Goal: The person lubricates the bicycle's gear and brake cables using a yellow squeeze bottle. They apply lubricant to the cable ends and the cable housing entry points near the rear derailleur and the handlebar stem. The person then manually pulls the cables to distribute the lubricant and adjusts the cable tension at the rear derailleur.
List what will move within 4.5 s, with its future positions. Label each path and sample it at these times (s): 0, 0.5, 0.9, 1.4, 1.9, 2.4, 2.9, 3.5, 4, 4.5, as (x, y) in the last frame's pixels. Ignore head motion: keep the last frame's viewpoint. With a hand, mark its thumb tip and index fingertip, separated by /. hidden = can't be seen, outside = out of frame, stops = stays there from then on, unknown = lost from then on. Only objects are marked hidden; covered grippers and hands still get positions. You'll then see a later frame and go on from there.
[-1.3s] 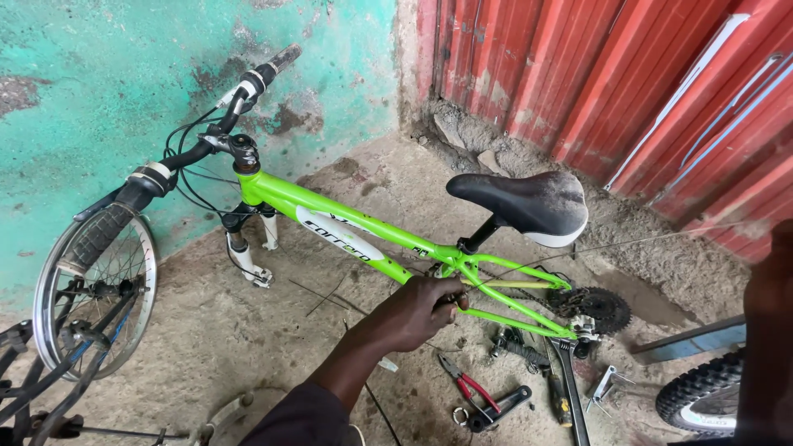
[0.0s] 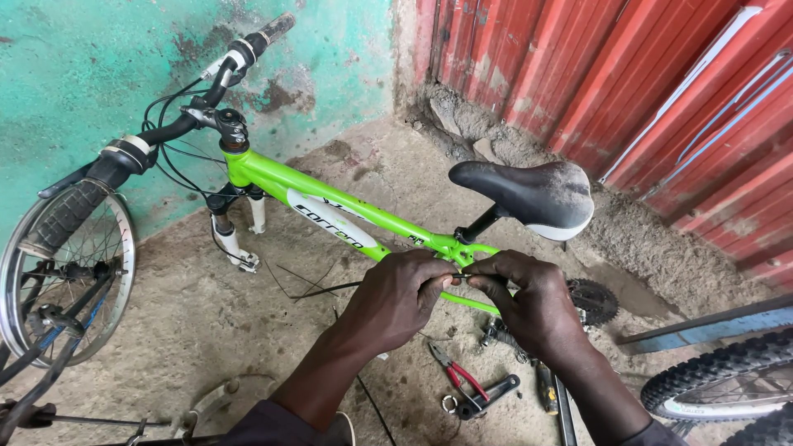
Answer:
black cable housing with metal tip: (456, 275) (454, 277) (456, 276) (460, 281) (455, 282) (459, 309) (458, 305) (450, 315) (450, 315) (456, 324)
left hand: (447, 273)/(454, 279) (445, 274)/(454, 281) (455, 270)/(463, 280) (447, 280)/(462, 285) (441, 282)/(448, 288) (448, 315)/(437, 324) (434, 308)/(438, 312) (419, 324)/(445, 313) stops
right hand: (471, 279)/(463, 274) (468, 279)/(456, 276) (465, 278)/(454, 290) (466, 281)/(464, 295) (473, 286)/(471, 296) (476, 313)/(478, 343) (476, 314)/(460, 335) (465, 321)/(451, 339) (468, 327)/(458, 331) (467, 325)/(451, 366)

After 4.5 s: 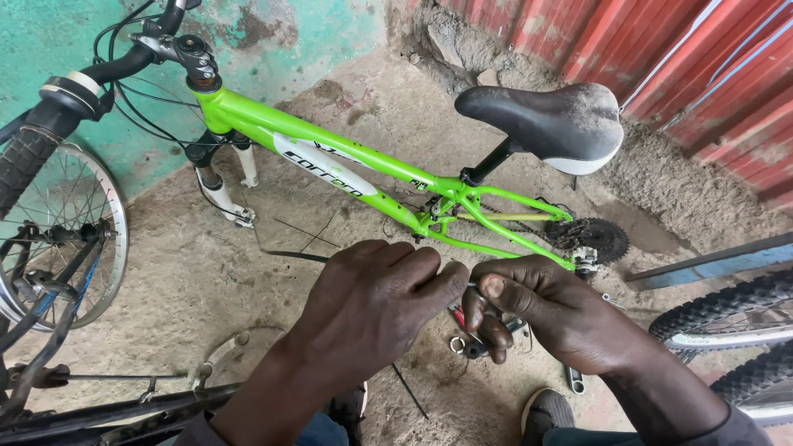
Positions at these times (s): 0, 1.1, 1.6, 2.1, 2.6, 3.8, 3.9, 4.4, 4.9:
black cable housing with metal tip: (470, 284) (460, 277) (462, 277) (462, 280) (464, 282) (459, 271) (457, 273) (463, 272) (463, 270)
left hand: (426, 291)/(457, 271) (414, 290)/(445, 278) (423, 289)/(445, 283) (432, 293)/(445, 287) (440, 293)/(454, 286) (444, 279)/(439, 280) (446, 280)/(439, 282) (443, 284)/(460, 270) (447, 278)/(464, 267)
right hand: (483, 285)/(465, 329) (481, 290)/(465, 273) (477, 289)/(463, 275) (480, 298)/(477, 301) (483, 303)/(479, 308) (477, 288)/(475, 268) (480, 286)/(474, 274) (478, 280)/(484, 286) (487, 275)/(478, 289)

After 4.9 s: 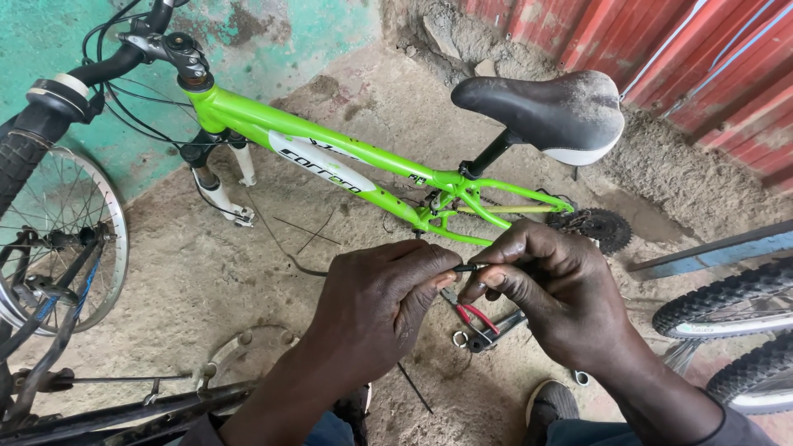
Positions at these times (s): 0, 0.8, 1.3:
left hand: (446, 276)/(463, 265) (446, 296)/(436, 304) (444, 273)/(454, 262)

